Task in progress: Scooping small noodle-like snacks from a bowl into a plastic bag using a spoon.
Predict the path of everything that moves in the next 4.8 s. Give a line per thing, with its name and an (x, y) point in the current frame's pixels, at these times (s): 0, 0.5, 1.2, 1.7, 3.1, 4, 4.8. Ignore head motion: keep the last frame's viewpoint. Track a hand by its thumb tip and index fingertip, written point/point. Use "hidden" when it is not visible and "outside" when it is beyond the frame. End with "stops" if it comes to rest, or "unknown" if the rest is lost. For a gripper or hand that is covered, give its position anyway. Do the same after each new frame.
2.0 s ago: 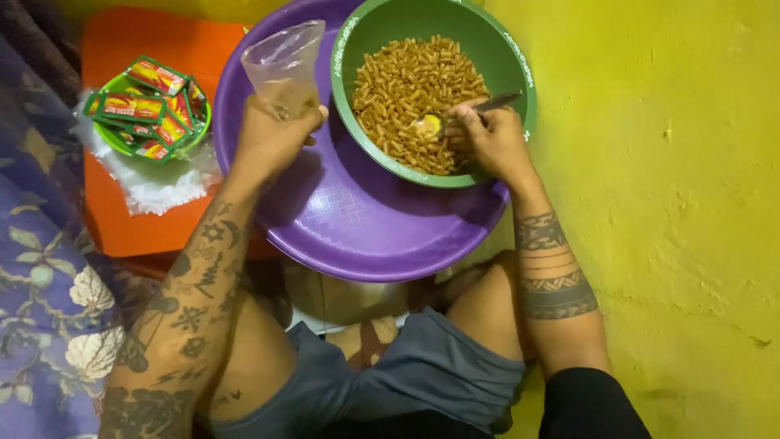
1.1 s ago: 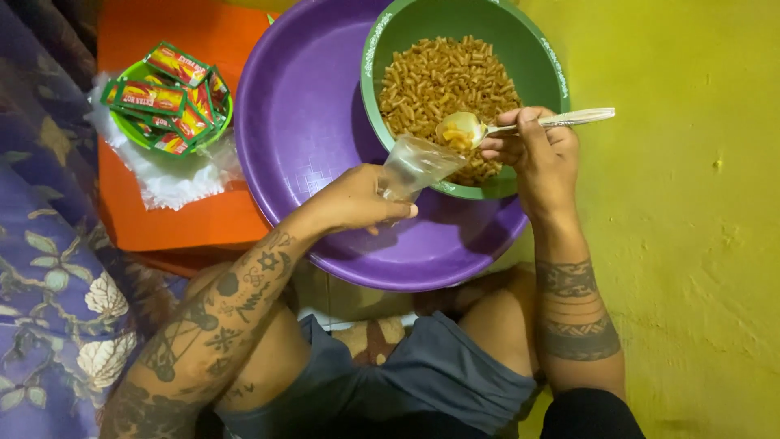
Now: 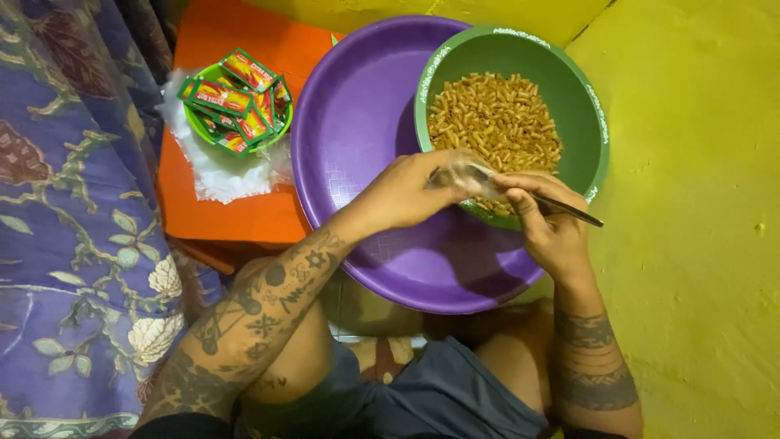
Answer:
small clear plastic bag: (464, 176) (458, 174) (453, 182) (458, 188) (469, 192) (458, 197) (460, 189)
metal spoon: (536, 199) (514, 203) (503, 200) (509, 200) (547, 206) (534, 213) (510, 189)
left hand: (472, 193)/(471, 176) (451, 176)/(447, 176) (449, 189)/(445, 187) (450, 188)/(453, 172) (438, 212)/(450, 184) (430, 206)/(442, 179) (438, 208)/(446, 182)
right hand: (504, 190)/(494, 179) (476, 193)/(470, 185) (473, 193)/(465, 186) (478, 193)/(464, 188) (515, 200)/(497, 185) (495, 203)/(481, 190) (479, 182)/(481, 184)

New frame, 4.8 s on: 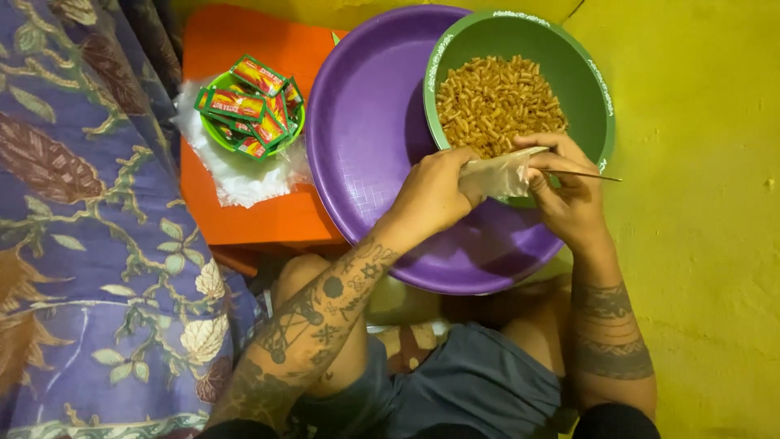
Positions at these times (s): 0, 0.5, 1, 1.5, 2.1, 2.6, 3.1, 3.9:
small clear plastic bag: (497, 176) (496, 175) (494, 173) (491, 178) (489, 176) (473, 176) (471, 179) (453, 192)
metal spoon: (551, 172) (554, 166) (557, 163) (553, 169) (539, 164) (526, 175) (529, 181) (491, 196)
left hand: (475, 196)/(480, 169) (469, 194)/(476, 167) (464, 194)/(472, 168) (464, 198)/(471, 169) (469, 203)/(473, 173) (455, 188)/(455, 163) (458, 208)/(456, 184) (448, 207)/(446, 189)
right hand: (520, 167)/(519, 169) (522, 164)/(522, 166) (524, 161)/(522, 164) (519, 167)/(517, 162) (507, 162)/(505, 169) (496, 169)/(492, 164) (508, 178)/(499, 167) (470, 194)/(468, 190)

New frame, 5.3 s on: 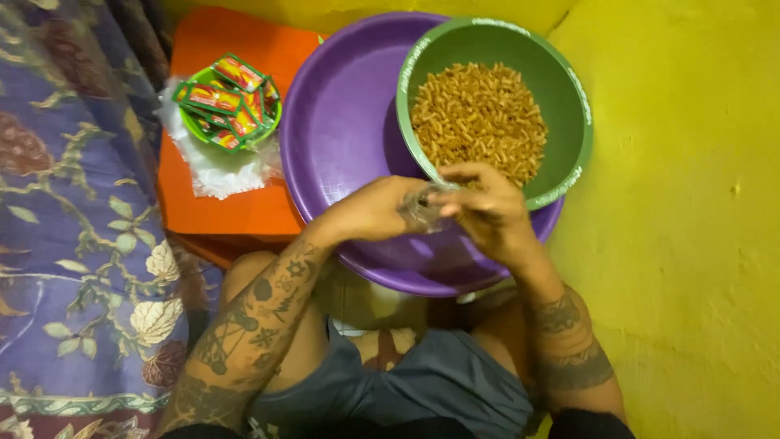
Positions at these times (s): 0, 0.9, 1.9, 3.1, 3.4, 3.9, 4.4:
small clear plastic bag: (424, 206) (342, 96) (412, 149) (416, 195) (416, 191) (424, 196) (434, 197)
metal spoon: (466, 210) (542, 127) (546, 136) (455, 207) (459, 208) (486, 195) (514, 190)
left hand: (426, 235)/(431, 218) (361, 128)/(349, 119) (414, 180)/(417, 165) (411, 218)/(413, 207) (413, 217)/(411, 209) (416, 218)/(419, 201) (424, 234)/(431, 204)
right hand: (438, 205)/(436, 197) (543, 138)/(551, 136) (547, 130)/(534, 131) (431, 197)/(426, 193) (428, 204)/(424, 198) (450, 191)/(443, 185) (485, 186)/(471, 184)

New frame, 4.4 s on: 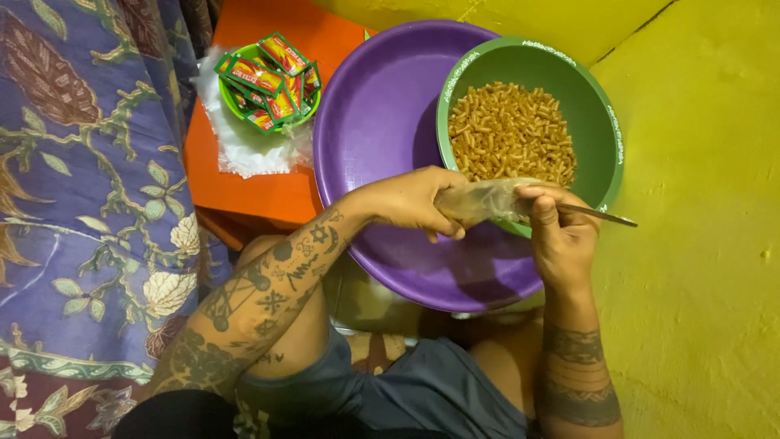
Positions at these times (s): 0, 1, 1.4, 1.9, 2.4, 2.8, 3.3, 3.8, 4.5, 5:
small clear plastic bag: (479, 201) (437, 108) (441, 113) (442, 115) (439, 117) (450, 121) (440, 118) (447, 127) (452, 149) (452, 184)
metal spoon: (567, 207) (580, 158) (581, 167) (489, 250) (468, 237) (477, 229) (489, 217) (585, 164) (569, 161) (532, 182)
left hand: (463, 237)/(471, 208) (420, 147)/(416, 133) (420, 148)/(416, 136) (418, 152)/(417, 136) (418, 153)/(412, 134) (430, 157)/(424, 136) (420, 153)/(412, 133) (425, 160)/(419, 137) (425, 179)/(424, 160) (432, 203)/(431, 182)
right hand: (538, 198)/(521, 194) (585, 150)/(569, 147) (582, 160)/(567, 156) (487, 237)/(487, 274) (475, 250)/(472, 246) (486, 268)/(496, 262) (481, 246)/(487, 227) (598, 149)/(571, 149) (594, 153)/(569, 155) (536, 167)/(517, 173)

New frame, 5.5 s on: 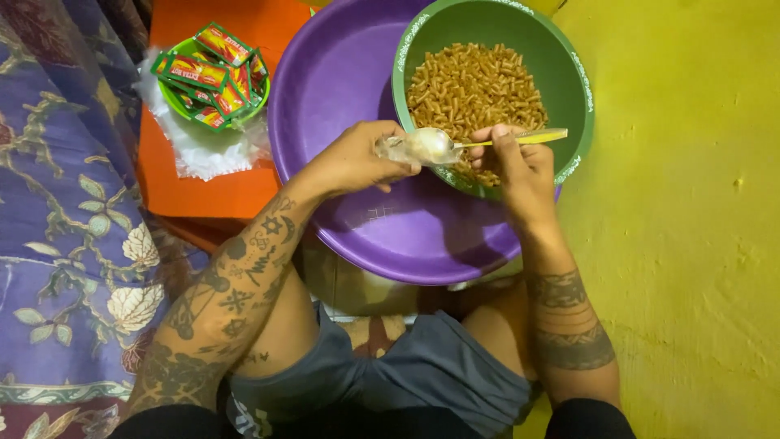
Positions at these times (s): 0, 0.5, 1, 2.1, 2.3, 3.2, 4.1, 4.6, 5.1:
small clear plastic bag: (416, 149) (398, 134) (407, 126) (387, 161) (390, 167) (400, 174) (390, 176) (395, 161) (393, 167)
metal spoon: (487, 143) (516, 137) (523, 129) (489, 144) (485, 148) (435, 165) (422, 137) stops
left hand: (411, 172)/(410, 149) (387, 153)/(387, 123) (404, 149)/(399, 122) (387, 139)/(395, 136) (385, 136)/(389, 144) (400, 147)/(403, 156) (402, 129)/(416, 139) (409, 119)/(416, 136) (407, 118)/(414, 134)
right hand: (503, 127)/(479, 135) (535, 120)/(513, 128) (548, 113)/(520, 121) (510, 129)/(486, 136) (505, 129)/(483, 139) (430, 162)/(420, 162) (428, 199)/(443, 149) (447, 311)/(437, 306) (497, 246)/(492, 226)

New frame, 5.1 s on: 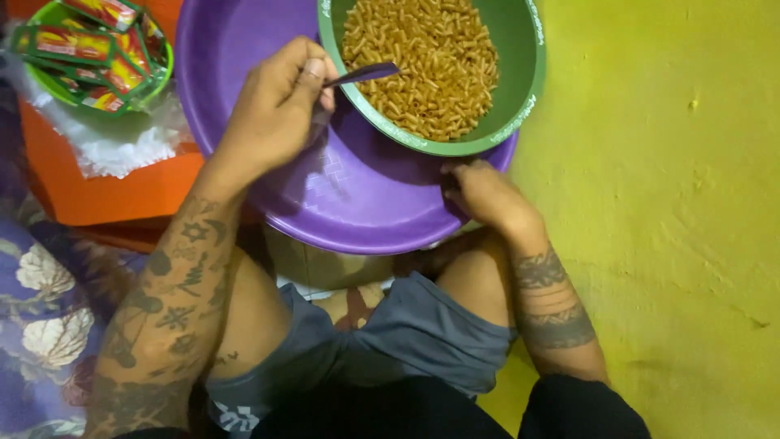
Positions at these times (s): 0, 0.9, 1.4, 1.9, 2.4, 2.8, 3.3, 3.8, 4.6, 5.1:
small clear plastic bag: (317, 128) (303, 122) (317, 101) (315, 104) (340, 115) (368, 132) (374, 122) outside (291, 26) (348, 101)
metal spoon: (341, 80) (334, 81) (370, 85) (372, 87) (377, 109) (430, 108) (451, 101) outside (480, 34) (488, 29)
left hand: (321, 65)/(334, 84) (297, 72)/(315, 85) (302, 72)/(320, 69) (304, 79)/(312, 64) (335, 85)/(340, 72) (372, 195)/(385, 112) (374, 187)/(384, 152) (304, 73)/(296, 25) (325, 73)/(320, 50) (354, 139)/(351, 127)
right hand: (453, 196)/(445, 175) (362, 137)/(353, 54) (385, 78)/(368, 83) (389, 78)/(373, 78) (364, 107)/(351, 105) (421, 106)/(403, 110) (430, 102)/(412, 96) outside (505, 16)/(487, 24) (516, 7)/(498, 13)

